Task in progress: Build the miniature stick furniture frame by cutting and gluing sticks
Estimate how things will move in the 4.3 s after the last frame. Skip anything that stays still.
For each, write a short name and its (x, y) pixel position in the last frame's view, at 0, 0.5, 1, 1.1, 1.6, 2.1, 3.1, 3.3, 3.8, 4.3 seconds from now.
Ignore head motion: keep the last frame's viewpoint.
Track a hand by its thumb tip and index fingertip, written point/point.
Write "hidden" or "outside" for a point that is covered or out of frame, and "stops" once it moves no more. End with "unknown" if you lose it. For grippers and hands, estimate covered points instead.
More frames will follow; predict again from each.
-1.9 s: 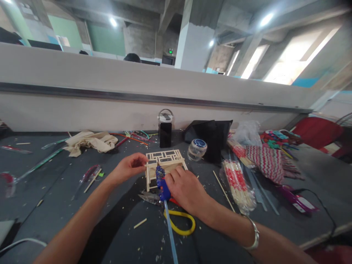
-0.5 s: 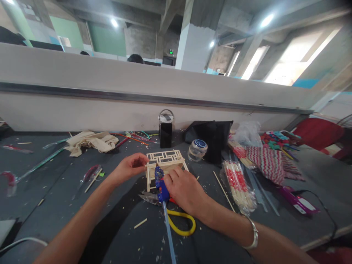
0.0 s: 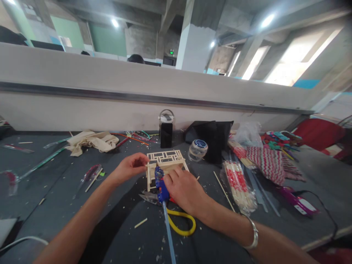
blue hot glue gun: (162, 188) (161, 188) (158, 189) (158, 189) (193, 182) (204, 188) (214, 193) (210, 193) (207, 194) (207, 194)
shorter wooden stick: (198, 177) (198, 177) (198, 177) (198, 177) (198, 177) (198, 177) (206, 178) (202, 184) (192, 178) (165, 164)
left hand: (150, 168)/(149, 164) (150, 168)/(149, 164) (150, 168)/(149, 164) (150, 168)/(149, 164) (149, 168)/(149, 163) (143, 166)/(142, 158) (196, 186)/(197, 187) (201, 181)/(199, 181) (186, 182)/(187, 184) (146, 159)/(145, 161)
right hand: (170, 181)/(168, 182) (169, 182)/(167, 183) (165, 182)/(164, 182) (165, 181)/(164, 181) (200, 181)/(197, 179) (208, 194)/(208, 187) (219, 199)/(215, 188) (214, 200)/(211, 189) (206, 174)/(196, 167) (185, 159)/(179, 158)

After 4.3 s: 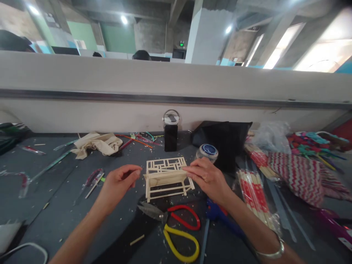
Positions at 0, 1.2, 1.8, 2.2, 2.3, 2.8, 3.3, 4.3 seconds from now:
shorter wooden stick: (166, 174) (181, 210) stops
long wooden stick: hidden (253, 201) (242, 187) (196, 186) (182, 176) (168, 168) (167, 171) (167, 171)
left hand: (142, 171)/(143, 171) (177, 208)/(180, 212) (183, 225)/(190, 212) (153, 201)/(160, 203) (146, 190)/(152, 192) (143, 171)/(146, 172) (142, 174)/(146, 176) (141, 175)/(147, 176)
right hand: (188, 171)/(182, 169) (252, 209)/(249, 215) (235, 191)/(234, 193) (198, 189)/(197, 196) (205, 180)/(202, 176) (195, 167)/(190, 166) (192, 168)/(188, 168) (193, 168)/(187, 167)

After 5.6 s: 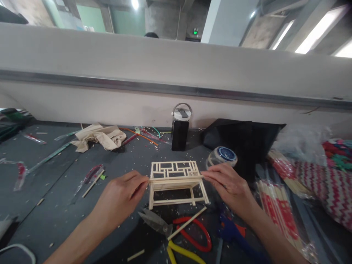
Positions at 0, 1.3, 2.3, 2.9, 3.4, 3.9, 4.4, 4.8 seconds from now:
long wooden stick: (176, 178) (175, 178) (176, 178) (176, 178) (176, 179) (176, 179) (177, 179) (183, 179)
left hand: (145, 181)/(150, 183) (145, 182)/(150, 183) (147, 181)/(151, 183) (146, 180)/(149, 183) (146, 182)/(149, 182) (146, 181)/(150, 184) (144, 180)/(139, 183) (176, 178)/(177, 181)

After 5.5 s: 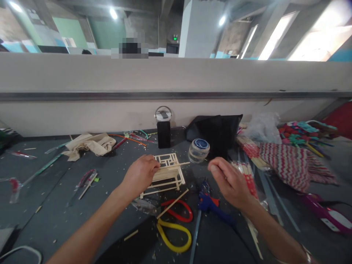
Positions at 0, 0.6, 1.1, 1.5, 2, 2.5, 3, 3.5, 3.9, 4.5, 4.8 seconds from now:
blue hot glue gun: (207, 203) (208, 204) (237, 198) (208, 184) (201, 182) (197, 180) (196, 179) (196, 179) (199, 178) (202, 178) (204, 178)
right hand: (212, 166)/(210, 173) (213, 210)/(211, 199) (228, 197)/(215, 197) (200, 191)/(197, 189) (194, 187)/(194, 186) (190, 184)/(188, 180) (188, 183)/(186, 180) (188, 183)/(185, 180) (191, 183)/(189, 179) (193, 183)/(192, 180) (195, 182)/(193, 183)

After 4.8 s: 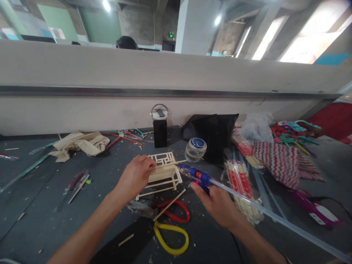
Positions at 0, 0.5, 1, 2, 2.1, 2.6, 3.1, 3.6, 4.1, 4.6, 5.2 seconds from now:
blue hot glue gun: (201, 178) (204, 178) (204, 178) (211, 187) (210, 190) (204, 197) stops
long wooden stick: (165, 165) (165, 165) (165, 165) (165, 166) (165, 166) (165, 166) (163, 166) (158, 168) stops
left hand: (152, 165)/(155, 170) (152, 165)/(155, 170) (152, 166)/(155, 170) (152, 166)/(154, 171) (153, 166)/(155, 170) (153, 166)/(155, 171) (151, 166)/(156, 168) (125, 171)/(129, 171) (130, 172)/(133, 175) stops
right hand: (193, 183)/(191, 183) (196, 183)/(192, 184) (197, 182)/(193, 183) (213, 189)/(207, 180) (217, 191)/(208, 183) (205, 179)/(201, 174) (186, 163)/(181, 160) (184, 163)/(180, 162) stops

